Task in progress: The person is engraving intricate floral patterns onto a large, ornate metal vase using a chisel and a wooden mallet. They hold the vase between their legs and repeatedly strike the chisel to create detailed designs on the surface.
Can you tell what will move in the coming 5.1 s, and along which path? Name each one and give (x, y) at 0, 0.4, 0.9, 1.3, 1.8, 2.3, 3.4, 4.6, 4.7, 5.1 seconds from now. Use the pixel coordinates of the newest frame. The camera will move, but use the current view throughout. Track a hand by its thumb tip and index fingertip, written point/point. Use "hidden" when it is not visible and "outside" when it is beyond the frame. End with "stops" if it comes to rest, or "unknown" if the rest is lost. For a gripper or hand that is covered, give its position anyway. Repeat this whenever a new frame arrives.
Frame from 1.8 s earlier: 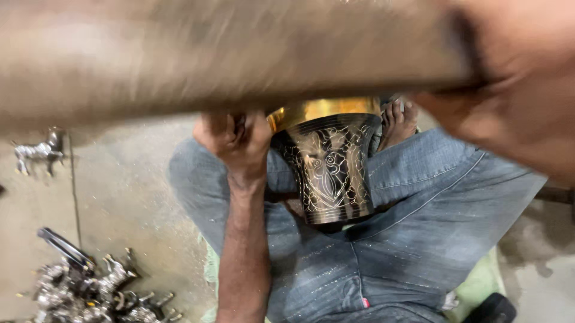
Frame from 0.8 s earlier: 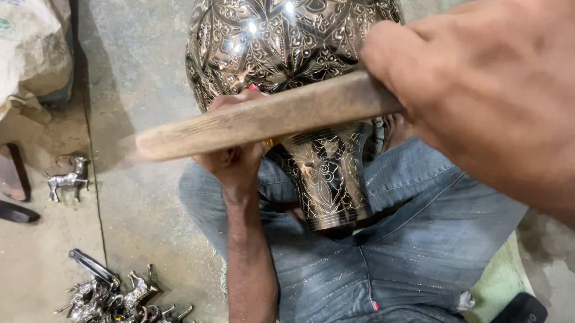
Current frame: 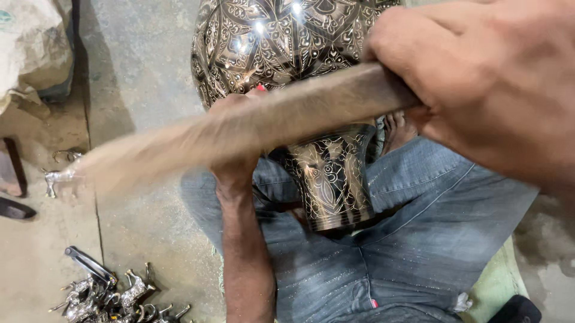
wooden mallet stick: (270, 121) (223, 158) (260, 119) (349, 43) (334, 95) (464, 77) (489, 84) (422, 65) (453, 67) (440, 73)
small steel chisel: hidden (237, 114) (240, 121) (242, 126) (270, 112) (302, 97) (310, 89) (269, 69) (294, 44) (398, 71)
left hand: (257, 121)/(246, 110) (253, 122)/(238, 116) (245, 101)/(247, 104) (253, 122)/(246, 114) (243, 113)/(223, 102) (302, 101)/(306, 82) (276, 93)/(297, 73) (268, 73)/(272, 55) (301, 60)/(292, 23) (362, 67)/(402, 48)
right hand: (392, 102)/(387, 64) (384, 98)/(358, 64) (371, 83)/(343, 54) (451, 50)/(447, 53) (456, 115)/(431, 86) (453, 138)/(479, 118) (444, 128)/(451, 104) (450, 115)/(467, 90) (439, 133)/(477, 80) (450, 136)/(467, 111)

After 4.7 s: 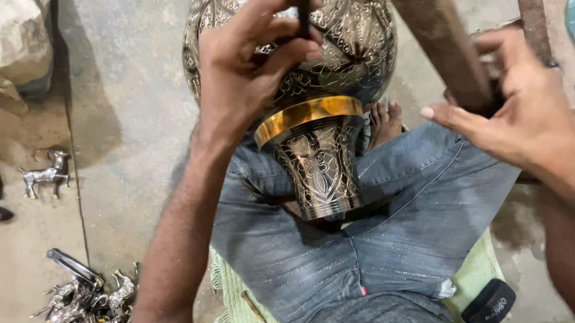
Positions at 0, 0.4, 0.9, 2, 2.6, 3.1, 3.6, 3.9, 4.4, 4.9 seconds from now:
wooden mallet stick: (445, 47) (431, 57) (525, 65) (443, 36) (422, 43) (570, 41) outside (473, 68) (459, 62) (462, 80)
small steel chisel: (304, 18) (396, 50) (392, 42) (380, 35) (386, 36) (391, 36) (405, 21) (400, 35) (370, 31) (362, 54)
left hand: (309, 35)/outside (362, 46)/(400, 28) (370, 49)/(395, 24) (343, 15)/(390, 7) (359, 28)/(361, 23) (354, 13)/(391, 14) (374, 30)/(407, 4) (367, 43)/(386, 25) (359, 51)/(375, 7) (365, 64)/(363, 40)
right hand: (432, 108)/(466, 58) (440, 115)/(454, 92) (440, 106)/(456, 106) (431, 84)/(446, 62) (448, 66)/(453, 68) (483, 53)/(501, 46) (487, 68)/(505, 68) (451, 107)/(456, 99) (473, 132)/(488, 94) (493, 126)/(510, 88)

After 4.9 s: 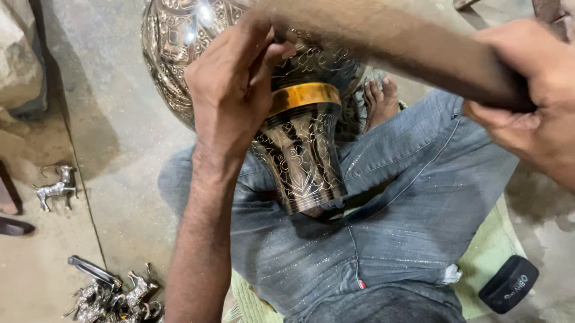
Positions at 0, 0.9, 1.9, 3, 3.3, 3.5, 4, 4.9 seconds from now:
wooden mallet stick: (404, 47) (425, 50) (355, 46) (338, 48) (411, 42) (397, 40) (441, 59) (432, 62)
small steel chisel: (279, 34) (291, 53) (295, 56) (298, 52) (299, 50) (298, 50) (294, 62) (351, 21)
left hand: (287, 44)/(275, 18) (294, 53)/(288, 25) (283, 56)/(294, 43) (277, 59)/(287, 46) (279, 52)/(299, 23) (274, 55)/(289, 40) (284, 68)/(293, 46) (343, 41)/(338, 18)
right hand: (444, 95)/(457, 49) (439, 94)/(443, 59) (443, 96)/(457, 65) (428, 90)/(441, 41) (423, 80)/(443, 9) (426, 68)/(442, 14) (445, 81)/(461, 60) (440, 110)/(446, 87)

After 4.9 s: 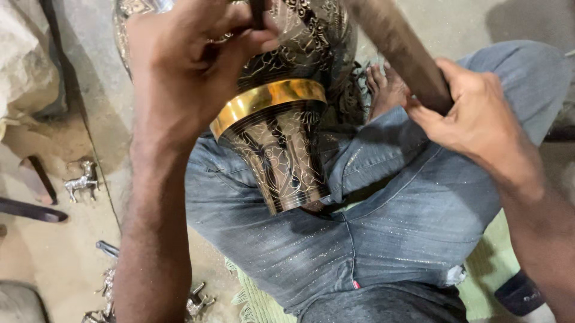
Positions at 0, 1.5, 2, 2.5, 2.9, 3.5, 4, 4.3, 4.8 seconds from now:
wooden mallet stick: (400, 47) (418, 45) (394, 46) (422, 33) (418, 33) (462, 36) (373, 38) (415, 35) (423, 21)
small steel chisel: (258, 14) (250, 27) (303, 25) (304, 22) (302, 15) (330, 26) (361, 3) outside outside
left hand: (255, 38)/(238, 13) (247, 43)/(237, 23) (271, 35)/(291, 5) (273, 34)/(293, 4) (288, 28)/(307, 7) (288, 47)/(326, 2) (311, 36)/(327, 21) (361, 3)/outside (368, 10)/outside
right hand: (411, 103)/(418, 75) (402, 100)/(419, 75) (428, 94)/(430, 75) (429, 75)/(445, 28) (432, 77)/(441, 48) (441, 68)/(458, 70) (451, 87)/(455, 77) (426, 103)/(435, 76) (456, 99)/(457, 82)

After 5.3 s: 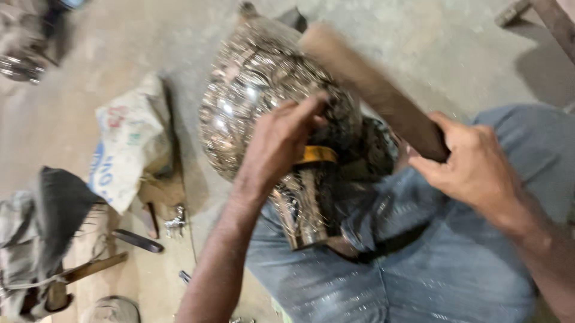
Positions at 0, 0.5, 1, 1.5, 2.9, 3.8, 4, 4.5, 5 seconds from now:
wooden mallet stick: (377, 92) (414, 88) (376, 138) (379, 133) (411, 140) (425, 137) (415, 138) (354, 124) (357, 142)
small steel chisel: (321, 106) (319, 112) (310, 115) (329, 132) (331, 132) (330, 132) (329, 133) (323, 134) (318, 135)
left hand: (310, 117)/(321, 104) (304, 125)/(317, 102) (314, 127)/(312, 108) (310, 137)/(322, 115) (311, 137)/(324, 120) (300, 130)/(323, 121) (304, 135)/(321, 122) (301, 132)/(320, 124) (307, 142)/(309, 131)
right hand: (414, 153)/(421, 130) (399, 156)/(412, 136) (389, 190)/(401, 152) (399, 188)/(403, 166) (387, 179)/(394, 182) (382, 170)/(393, 172) (378, 172)/(386, 173) (392, 173)/(394, 169) (382, 195)/(379, 166)

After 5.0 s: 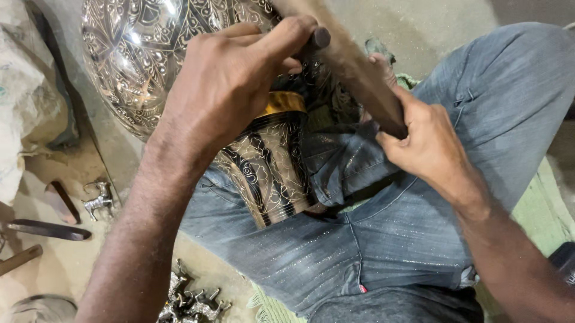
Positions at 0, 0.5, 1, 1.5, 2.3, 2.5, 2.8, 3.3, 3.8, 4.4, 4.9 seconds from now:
wooden mallet stick: (350, 65) (365, 69) (368, 69) (456, 90) (372, 87) (387, 79) (390, 52) (375, 49) outside outside outside
small steel chisel: (312, 43) (309, 53) (318, 38) (295, 52) (317, 49) (314, 50) (288, 3) outside outside stops
left hand: (293, 57)/(298, 35) (275, 62)/(296, 48) (293, 45)/(307, 22) (265, 68)/(284, 40) (284, 53)/(308, 43) (283, 50)/(305, 40) (274, 32)/(275, 4) outside outside outside outside
right hand: (383, 136)/(378, 97) (391, 140)/(390, 118) (374, 140)/(382, 129) (398, 146)/(412, 130) (382, 146)/(386, 120) (392, 134)/(400, 121) (380, 135)/(393, 126) (364, 127)/(369, 112) (376, 85)/(386, 71) (388, 79)/(401, 73) (369, 83)/(384, 77)

